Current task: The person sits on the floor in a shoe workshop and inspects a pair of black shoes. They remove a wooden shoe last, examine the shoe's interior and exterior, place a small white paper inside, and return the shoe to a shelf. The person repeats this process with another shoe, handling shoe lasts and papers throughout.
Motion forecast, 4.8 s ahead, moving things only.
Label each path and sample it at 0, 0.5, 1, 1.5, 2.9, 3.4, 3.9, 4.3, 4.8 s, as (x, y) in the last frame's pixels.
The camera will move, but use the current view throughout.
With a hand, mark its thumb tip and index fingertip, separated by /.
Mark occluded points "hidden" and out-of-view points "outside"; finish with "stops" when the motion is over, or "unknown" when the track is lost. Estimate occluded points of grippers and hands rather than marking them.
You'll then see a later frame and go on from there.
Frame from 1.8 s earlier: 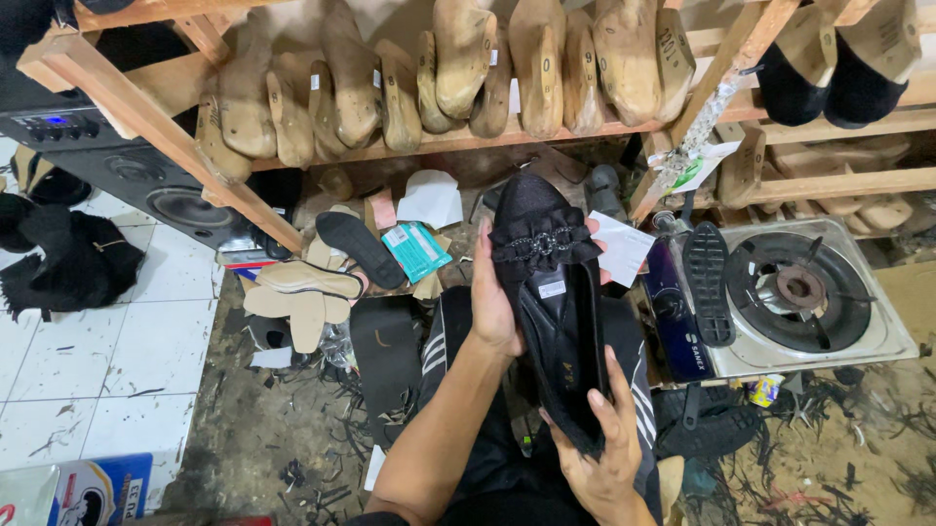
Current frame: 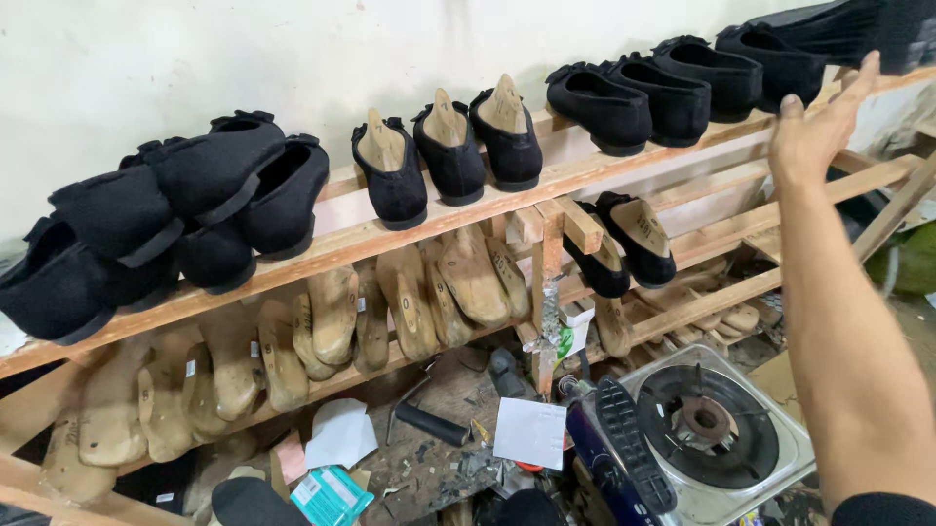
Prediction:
black flat shoe with bow: (510, 149) (510, 149) (510, 149) (510, 149) outside outside outside outside outside
wooden shoe last: (503, 108) (503, 108) (503, 108) (503, 101) outside outside outside outside outside
right hand: (792, 105)/(880, 41) (538, 511)/(544, 485) (558, 461)/(562, 417) (469, 147)/(501, 94) outside outside outside outside outside

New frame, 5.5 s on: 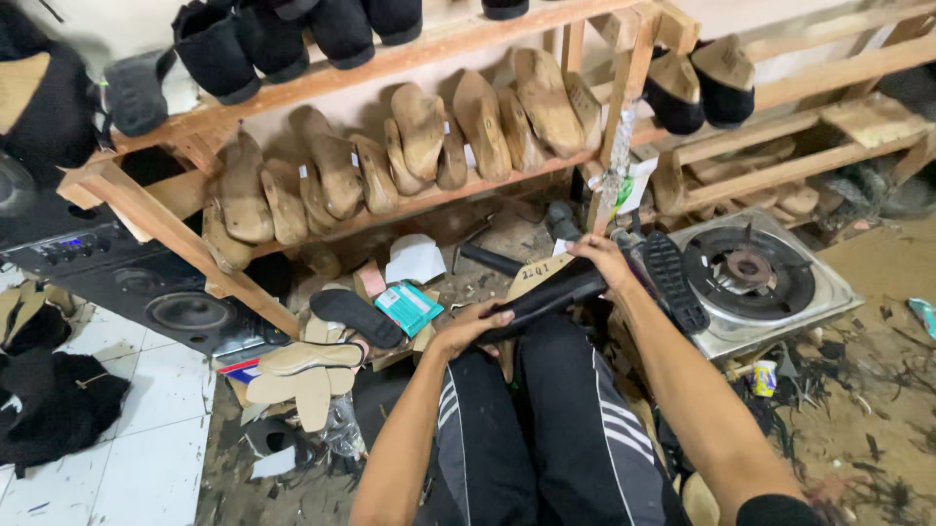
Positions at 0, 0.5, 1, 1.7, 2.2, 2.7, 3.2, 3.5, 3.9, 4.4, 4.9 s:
black flat shoe with bow: (544, 300) (552, 305) (485, 297) (463, 336) (546, 476) (530, 349) (527, 283) (500, 239) stops
wooden shoe last: (538, 273) (543, 276) (542, 318) (604, 458) (772, 512) (741, 484) (695, 443) stops
black flat shoe with bow: outside outside outside outside outside outside outside outside outside (605, 3) (545, 305)
wooden shoe last: hidden hidden hidden hidden hidden hidden hidden hidden hidden outside (543, 282)
left hand: (510, 313)/(511, 304) (515, 326)/(517, 320) (448, 290)/(473, 265) (439, 294)/(464, 289) (513, 427)/(580, 468) (499, 338)/(564, 350) (470, 355)/(446, 328) (472, 356)/(446, 327) (465, 350)/(439, 322) (467, 368)/(441, 340) (471, 296)/(482, 282)
right hand: (562, 240)/(571, 246) (581, 253)/(594, 261) (552, 367)/(550, 321) (662, 511)/(657, 486) outside (669, 421)/(673, 392) (524, 327)/(536, 309) (495, 272)/(497, 244) (553, 18)/outside outside (586, 257)/(581, 259)

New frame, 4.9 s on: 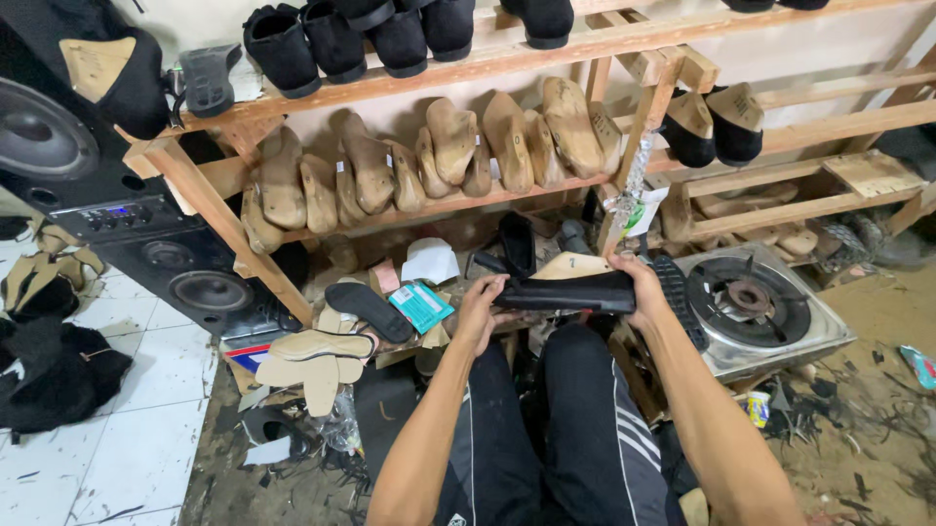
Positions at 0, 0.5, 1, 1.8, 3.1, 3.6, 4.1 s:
black flat shoe with bow: (567, 294) (576, 313) (575, 319) (539, 375) (538, 349) (541, 320) (553, 307)
wooden shoe last: (572, 266) (580, 288) (575, 290) (578, 383) outside (743, 438) (743, 438)
left hand: (501, 278)/(510, 269) (547, 317)/(543, 325) (539, 328)/(538, 335) (505, 341)/(533, 339) (499, 343)/(558, 360) (505, 340)/(531, 344) (527, 319)/(514, 298)
right hand: (608, 252)/(603, 255) (603, 258)/(614, 267) (610, 272)/(620, 282) (590, 428)/(593, 405) (728, 508)/(729, 500) (551, 381)/(546, 355) (599, 365)/(617, 328)

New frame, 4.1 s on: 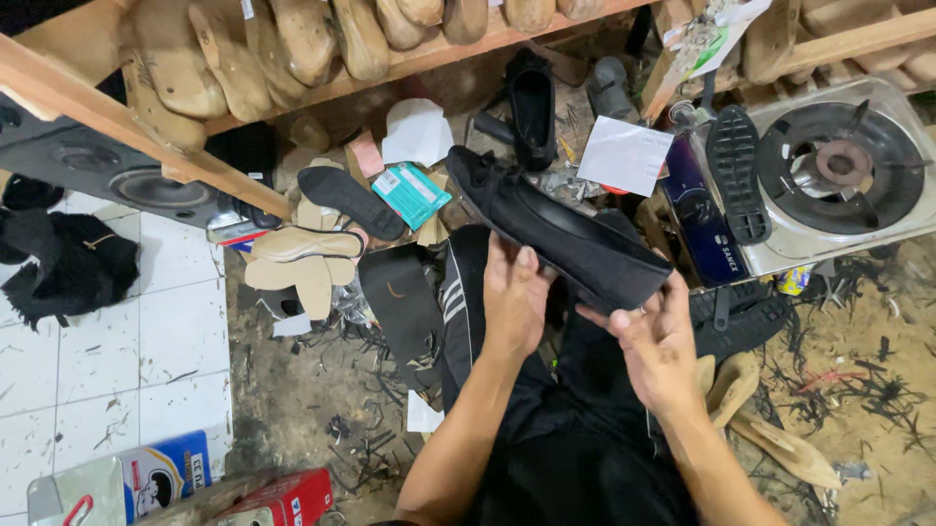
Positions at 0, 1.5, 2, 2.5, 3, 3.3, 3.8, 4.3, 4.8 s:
black flat shoe with bow: (531, 108) (531, 108) (531, 108) (531, 108) (531, 108) (531, 108) (531, 108) (536, 118) (528, 202)
black flat shoe with bow: (563, 234) (566, 239) (536, 228) (522, 249) (517, 250) (526, 248) (486, 244) (452, 276) (455, 234)
left hand: (528, 251)/(513, 212) (528, 262)/(552, 257) (488, 237)/(550, 225) (514, 275)/(552, 258) (506, 283)/(552, 200) (511, 279)/(555, 205) (467, 265)/(471, 222) (399, 283)/(440, 253) (413, 245)/(451, 212)
right hand: (618, 317)/(649, 258) (576, 312)/(637, 277) (576, 333)/(607, 301) (566, 367)/(564, 315) (556, 381)/(557, 328) (564, 372)/(564, 317) (557, 237)/(579, 188) (533, 178)/(547, 161) (552, 329)/(560, 320)

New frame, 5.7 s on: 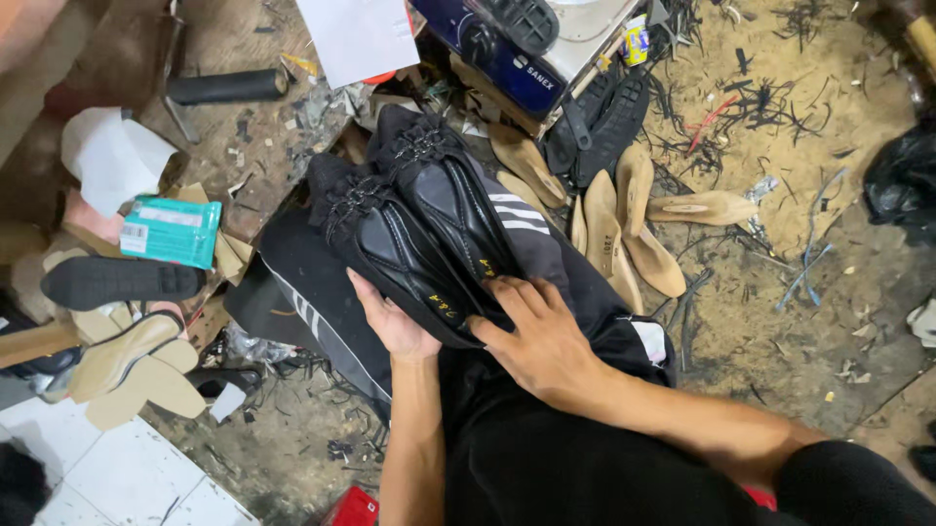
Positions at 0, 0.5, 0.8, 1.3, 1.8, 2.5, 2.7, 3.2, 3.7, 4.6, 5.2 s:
black flat shoe with bow: (446, 205) (453, 195) (441, 176) (425, 173) (278, 58) (182, 16) (211, 41) stops
black flat shoe with bow: (392, 251) (389, 254) (403, 239) (396, 230) (275, 128) (174, 92) stops
white sticker sheet: (358, 35) (358, 35) (358, 35) (358, 35) (358, 35) (358, 35) (358, 35) outside (326, 152) (314, 196) (305, 197)
left hand: (350, 274)/(383, 234) (354, 275)/(390, 234) (356, 265)/(408, 227) (339, 271)/(395, 226) (293, 269)/(244, 256) (267, 255)/(203, 242) (262, 253)/(198, 241) (271, 244)/(205, 236) (206, 165)/(264, 107) (210, 194)/(244, 106) (229, 195)/(244, 127)
right hand: (486, 343)/(470, 317) (478, 351)/(466, 300) (451, 286)/(457, 215) (428, 258)/(427, 226) (257, 133)/(251, 92) (140, 95)/(103, 46) (288, 129)/(261, 86) (359, 9)/(368, 12) (402, 141)/(406, 136) (277, 108)/(263, 71) (277, 130)/(243, 41)

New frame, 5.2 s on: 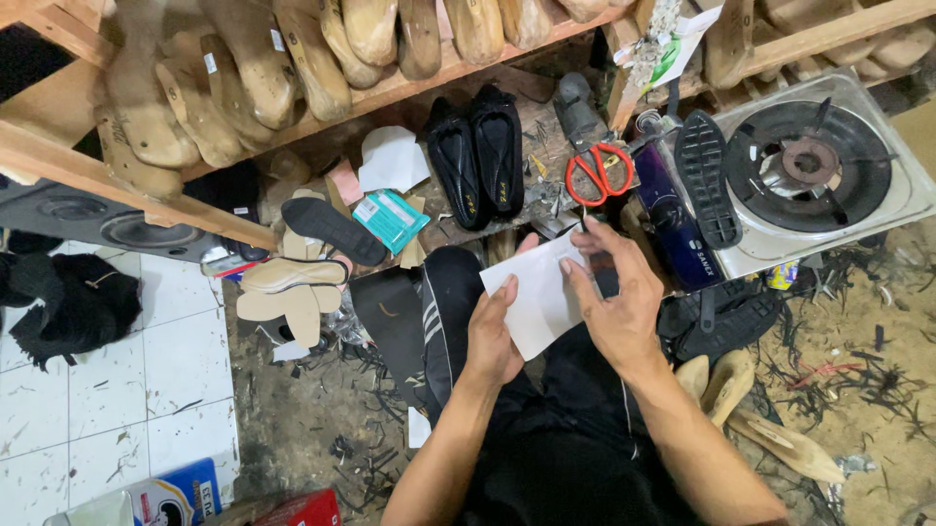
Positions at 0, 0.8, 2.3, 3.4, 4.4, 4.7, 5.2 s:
white sticker sheet: (538, 295) (526, 298) (477, 330) stops
left hand: (513, 278)/(533, 240) (503, 282)/(524, 244) (440, 311)/(450, 302) (438, 329)/(448, 320) stops
right hand: (568, 263)/(591, 220) (550, 258)/(575, 210) (559, 205)/(583, 163) (488, 117)/(496, 61) (435, 128)/(442, 120) (433, 134)/(442, 129) (438, 137)/(440, 130)

